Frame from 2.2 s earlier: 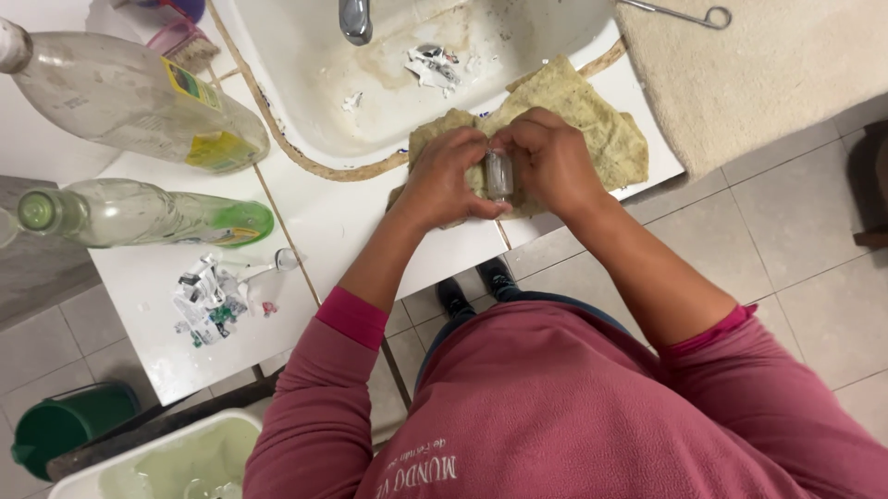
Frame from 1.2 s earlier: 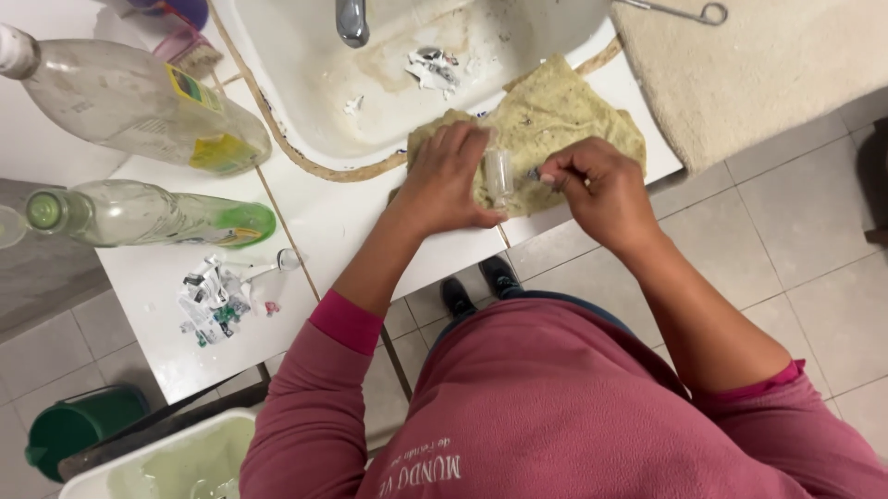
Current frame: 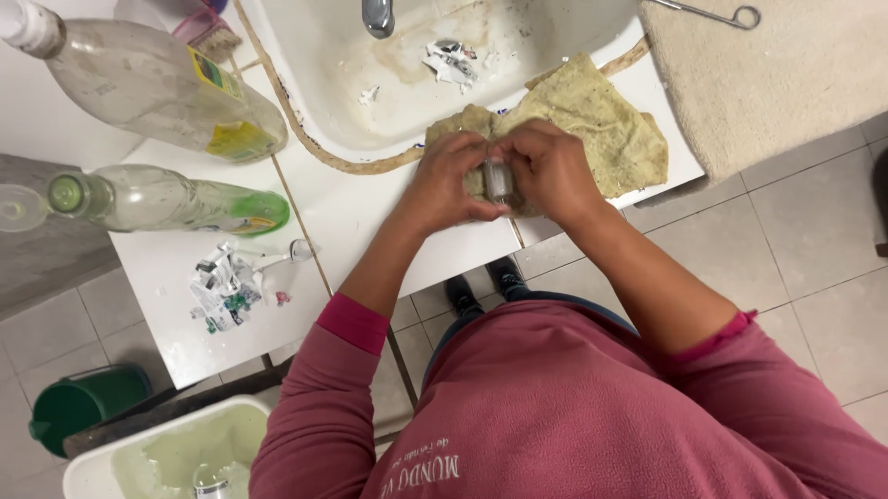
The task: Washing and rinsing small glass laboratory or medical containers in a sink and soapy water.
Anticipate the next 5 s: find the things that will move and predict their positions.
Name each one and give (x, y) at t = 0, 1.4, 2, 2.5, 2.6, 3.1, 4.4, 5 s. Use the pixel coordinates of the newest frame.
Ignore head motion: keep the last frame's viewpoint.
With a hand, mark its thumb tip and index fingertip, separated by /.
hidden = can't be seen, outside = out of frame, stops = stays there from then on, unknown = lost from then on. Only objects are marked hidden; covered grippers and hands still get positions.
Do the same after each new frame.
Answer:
small gray steel wool wad: hidden (492, 147) (493, 164) (495, 177) (496, 179) (501, 189) (504, 194) (505, 181)

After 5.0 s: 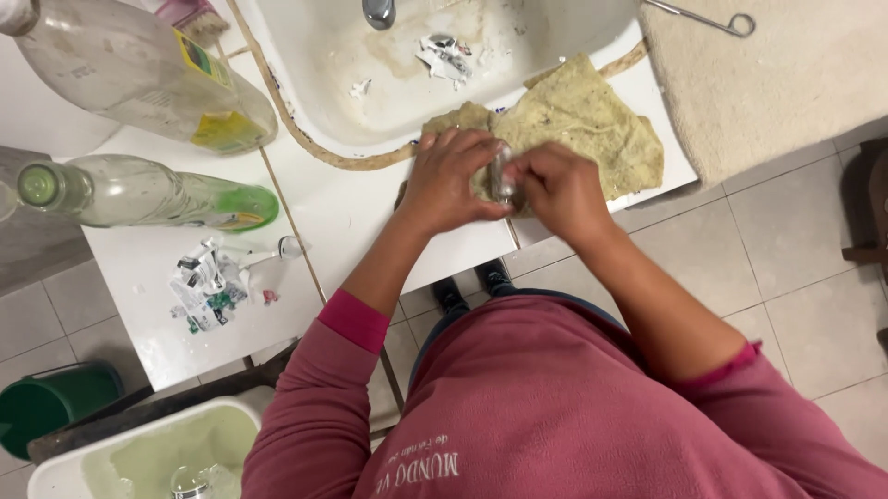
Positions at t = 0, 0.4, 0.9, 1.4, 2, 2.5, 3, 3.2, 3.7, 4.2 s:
small gray steel wool wad: (505, 177) (516, 194) (507, 152) (515, 190) (518, 203) (507, 160) (532, 191) (519, 174) hidden hidden
right hand: (518, 169)/(513, 166) (526, 179)/(520, 175) (527, 162)/(522, 160) (527, 178)/(521, 173) (528, 184)/(522, 182) (524, 171)/(517, 166) (532, 189)/(530, 183) (523, 170)/(522, 162) (525, 182)/(514, 178) (526, 170)/(521, 166)

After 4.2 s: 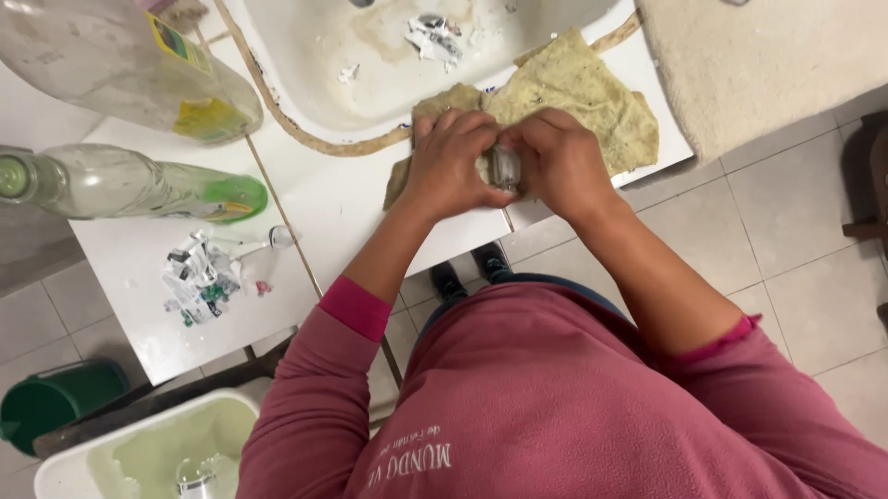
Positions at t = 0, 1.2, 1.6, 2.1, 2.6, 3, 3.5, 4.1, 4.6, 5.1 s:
small clear glass vial: (505, 164) (509, 166) (510, 158) (510, 158) (509, 159) (508, 160) (506, 161) (501, 164) (511, 164) (497, 134)
small gray steel wool wad: hidden hidden hidden (527, 183) (516, 151) (522, 161) (504, 141) hidden hidden hidden
left hand: (508, 199)/(499, 142) (510, 200)/(501, 143) (509, 199)/(502, 138) (511, 202)/(502, 132) (510, 202)/(501, 134) (512, 202)/(500, 132) (518, 198)/(500, 134) (514, 200)/(504, 138) (514, 197)/(503, 140) (511, 172)/(489, 97)
right hand: (517, 151)/(511, 147) (524, 155)/(514, 149) (519, 160)/(513, 154) (544, 173)/(540, 171) (536, 168)/(527, 153) (527, 161)/(532, 147) (523, 159)/(515, 150) (512, 160)/(505, 157) (518, 158)/(512, 155) (559, 132)/(559, 113)

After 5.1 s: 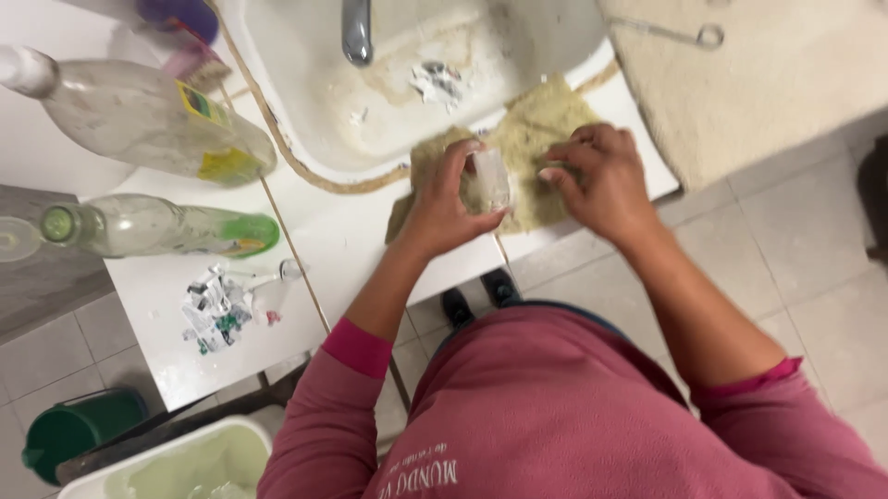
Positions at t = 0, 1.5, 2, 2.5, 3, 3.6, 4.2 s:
small clear glass vial: (490, 179) (385, 73) (402, 84) (457, 52) (488, 74) (518, 70) (522, 62)
small gray steel wool wad: hidden (559, 189) (559, 189) (559, 189) (574, 130) (537, 99) (542, 70)
left hand: (503, 213)/(482, 146) (376, 76)/(386, 69) (392, 84)/(406, 76) (444, 20)/(469, 21) (470, 45)/(497, 50) (487, 51)/(524, 44) (496, 41)/(528, 34)
right hand: (546, 177)/(545, 161) (396, 57)/(388, 33) (417, 82)/(401, 62) (500, 57)/(497, 27) (563, 115)/(557, 89) (529, 67)/(536, 67) (533, 53)/(538, 51)

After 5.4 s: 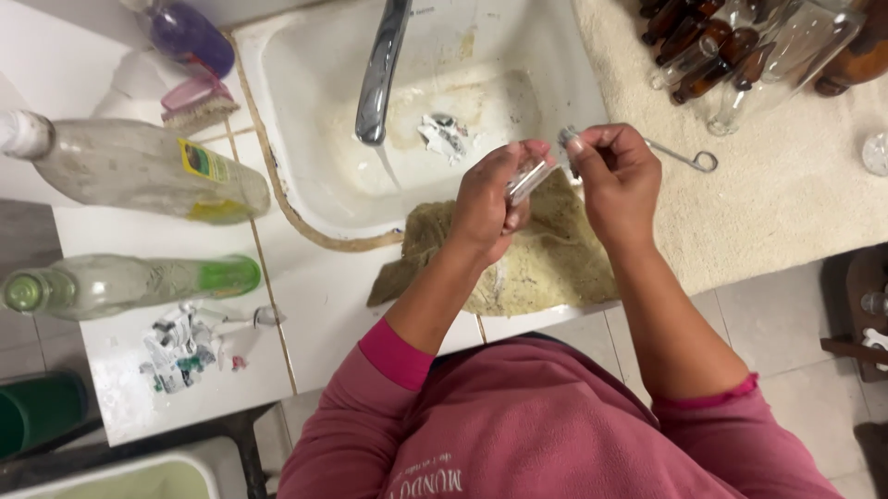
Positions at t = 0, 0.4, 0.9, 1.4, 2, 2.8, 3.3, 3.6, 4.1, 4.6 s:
small clear glass vial: (530, 177) (523, 183) (507, 176) (487, 176) (498, 174) (502, 169) (503, 180) (502, 172) (498, 174) (496, 183)
small gray steel wool wad: (568, 140) (532, 164) (532, 175) (539, 135) (521, 175) (495, 192) (518, 181) (516, 145) (489, 200) (509, 193)
left hand: (511, 148)/(535, 149) (532, 195)/(513, 100) (510, 192)/(520, 134) (476, 154)/(509, 140) (448, 132)/(509, 144) (444, 134)/(509, 145) (448, 139)/(517, 148) (450, 136)/(515, 143) (442, 147)/(509, 150) (434, 147)/(506, 150)
right hand: (568, 152)/(573, 153) (535, 163)/(525, 149) (537, 174)/(520, 154) (535, 157)/(531, 129) (517, 172)/(526, 173) (516, 177)/(526, 181) (515, 173)/(523, 176) (507, 181)/(518, 183) stops

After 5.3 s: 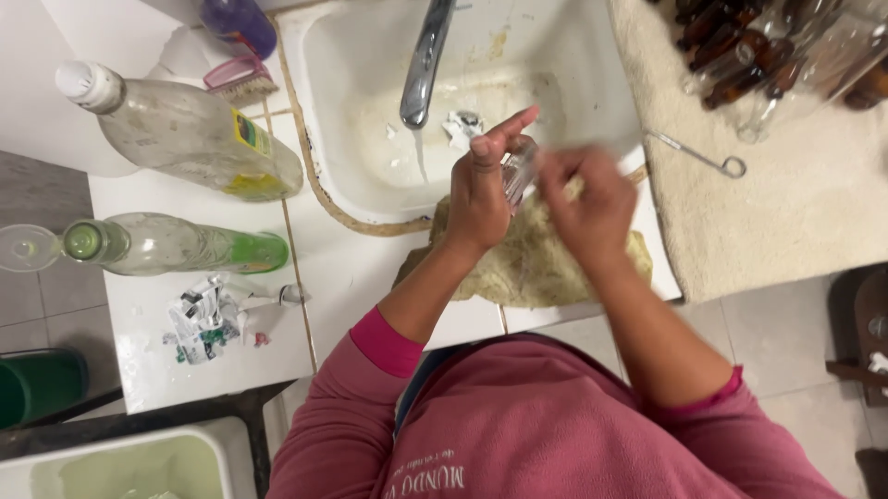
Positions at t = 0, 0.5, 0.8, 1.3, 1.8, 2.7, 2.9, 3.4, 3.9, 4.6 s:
small clear glass vial: (519, 172) (425, 137) (429, 136) (430, 147) (473, 142) (500, 132) (501, 137) (502, 141) (490, 152) (415, 149)
small gray steel wool wad: (536, 158) (559, 142) (549, 144) (459, 137) (477, 128) (513, 109) (516, 114) (504, 156) (503, 160) (523, 244)
left hand: (475, 138)/(529, 112) (414, 102)/(432, 114) (424, 130)/(439, 131) (439, 145)/(437, 142) (457, 100)/(485, 115) (440, 93)/(514, 107) (445, 96)/(518, 112) (442, 101)/(517, 111) (432, 115)/(507, 120) (438, 133)/(432, 147)
right hand: (539, 157)/(547, 162) (571, 142)/(569, 135) (559, 139)/(545, 130) (438, 151)/(436, 125) (488, 143)/(470, 109) (512, 133)/(517, 134) (514, 137)/(518, 143) (515, 135)/(522, 142) (502, 142)/(511, 149) (520, 234)/(525, 222)

